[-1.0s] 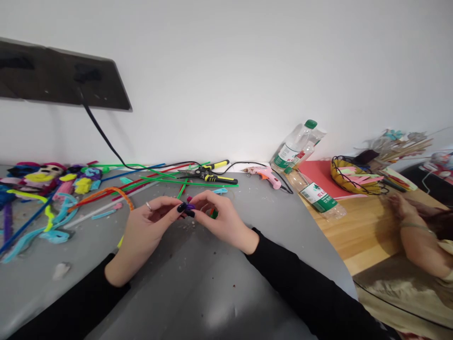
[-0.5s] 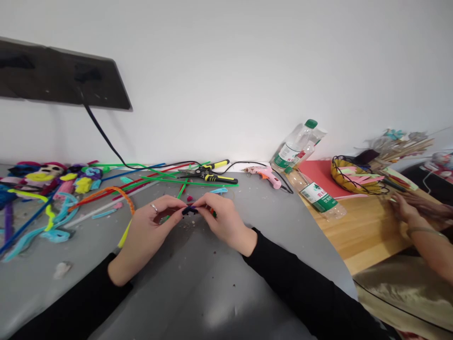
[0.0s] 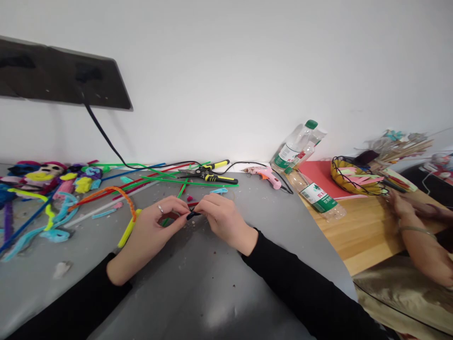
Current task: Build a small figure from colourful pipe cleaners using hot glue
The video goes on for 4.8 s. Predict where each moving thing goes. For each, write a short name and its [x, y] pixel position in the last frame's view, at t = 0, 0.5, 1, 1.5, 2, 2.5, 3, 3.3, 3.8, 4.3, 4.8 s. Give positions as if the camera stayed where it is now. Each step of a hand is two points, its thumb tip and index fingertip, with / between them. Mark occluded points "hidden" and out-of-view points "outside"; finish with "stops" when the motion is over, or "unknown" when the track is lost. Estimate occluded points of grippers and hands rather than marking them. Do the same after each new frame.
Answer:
green, orange and purple pipe cleaner figure: [217, 212] [217, 212] [217, 212] [217, 212] [217, 212] [217, 212] [217, 212] [217, 212] [217, 212] [221, 208] [202, 206]
pink hot glue gun: [265, 174] [265, 174] [265, 174] [265, 174] [265, 174] [265, 174] [265, 174] [266, 173] [269, 175] [267, 176] [280, 160]
left hand: [189, 214]/[188, 220] [194, 217]/[180, 222] [193, 219]/[179, 224] [191, 210]/[185, 214] [189, 209]/[186, 210] [190, 209]/[186, 210] [190, 211]/[183, 209] [191, 216]/[194, 217] [196, 214]/[202, 208] [218, 212]/[217, 204] [204, 213]/[201, 199]
right hand: [201, 207]/[195, 216] [204, 208]/[196, 221] [203, 209]/[197, 222] [199, 208]/[195, 216] [194, 211]/[192, 212] [194, 212]/[193, 214] [265, 169]/[267, 163] [265, 179]/[271, 175] [274, 167]/[281, 156] [268, 178]/[267, 179] [270, 167]/[272, 171]

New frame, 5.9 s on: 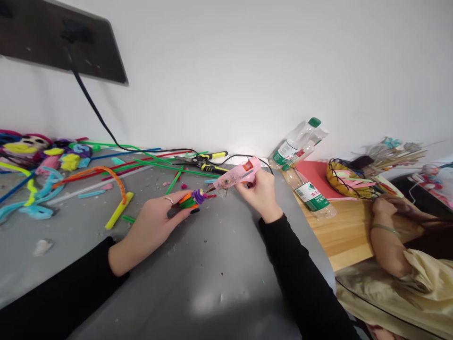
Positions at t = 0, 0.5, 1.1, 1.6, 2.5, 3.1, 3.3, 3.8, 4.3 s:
right hand: [239, 179]/[250, 184] [237, 179]/[244, 182] [238, 178]/[237, 173] [238, 178]/[235, 171] stops

